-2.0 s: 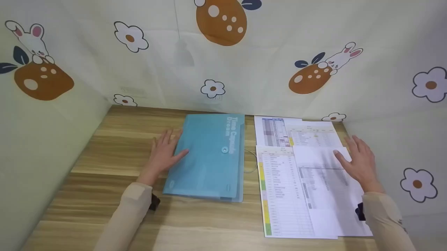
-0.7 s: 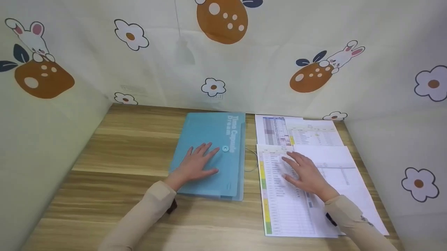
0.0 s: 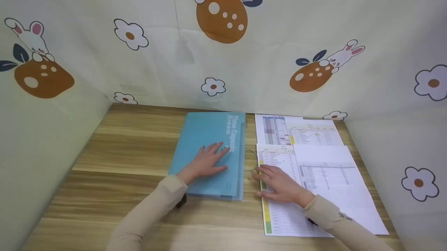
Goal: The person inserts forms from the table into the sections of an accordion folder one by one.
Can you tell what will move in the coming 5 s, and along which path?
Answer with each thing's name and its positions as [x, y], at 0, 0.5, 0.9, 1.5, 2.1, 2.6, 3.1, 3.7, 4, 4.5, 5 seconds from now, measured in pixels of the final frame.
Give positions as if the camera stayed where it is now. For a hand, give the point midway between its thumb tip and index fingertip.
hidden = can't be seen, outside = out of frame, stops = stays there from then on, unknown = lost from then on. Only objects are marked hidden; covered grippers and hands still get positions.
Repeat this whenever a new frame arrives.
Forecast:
right hand: [253, 186] [242, 200] [241, 204] stops

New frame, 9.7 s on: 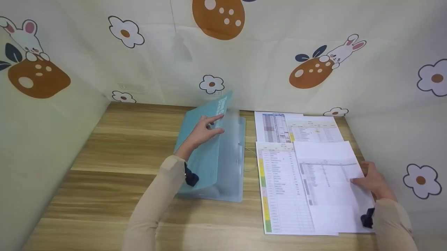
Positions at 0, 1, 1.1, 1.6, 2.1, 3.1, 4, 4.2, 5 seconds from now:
white form with gray table: [337, 183] [338, 165] [337, 162] [330, 146] [314, 138] [276, 137] [252, 146] [248, 146] [238, 148]
right hand: [354, 173] [362, 156] [361, 153] [358, 142] [341, 136] [301, 138] [276, 143] [271, 142] [261, 141]

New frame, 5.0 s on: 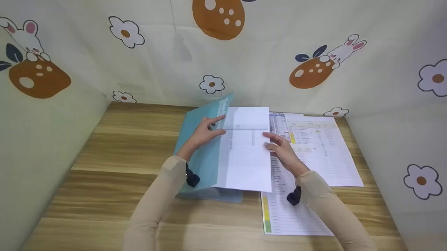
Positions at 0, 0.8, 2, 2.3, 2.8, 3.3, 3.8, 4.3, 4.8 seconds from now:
white form with gray table: [238, 148] [235, 149] [224, 149] stops
right hand: [261, 141] [259, 167] [238, 163] [234, 162] [230, 160] [227, 158] [221, 159] [222, 160] [228, 161]

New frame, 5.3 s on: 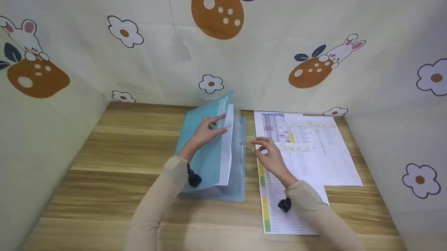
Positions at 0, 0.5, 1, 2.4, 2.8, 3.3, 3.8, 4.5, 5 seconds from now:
form with yellow and green margin: [293, 185] [293, 185] [293, 185] [292, 185] [293, 185] [293, 182] [295, 170] [293, 151] [294, 140]
right hand: [250, 149] [284, 147] [304, 162] [310, 177] [310, 184] [311, 176] [315, 167] [319, 153] [317, 149]

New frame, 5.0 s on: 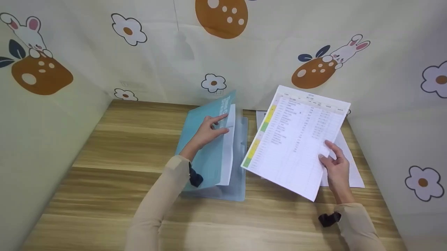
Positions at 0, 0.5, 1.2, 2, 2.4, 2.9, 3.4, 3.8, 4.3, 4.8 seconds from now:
form with yellow and green margin: [297, 140] [287, 141] [273, 147] [254, 148] [245, 146] [238, 148] stops
right hand: [319, 150] [309, 152] [293, 154] [277, 149] [269, 147] [257, 149] [253, 149] [250, 162] [251, 169] [242, 167]

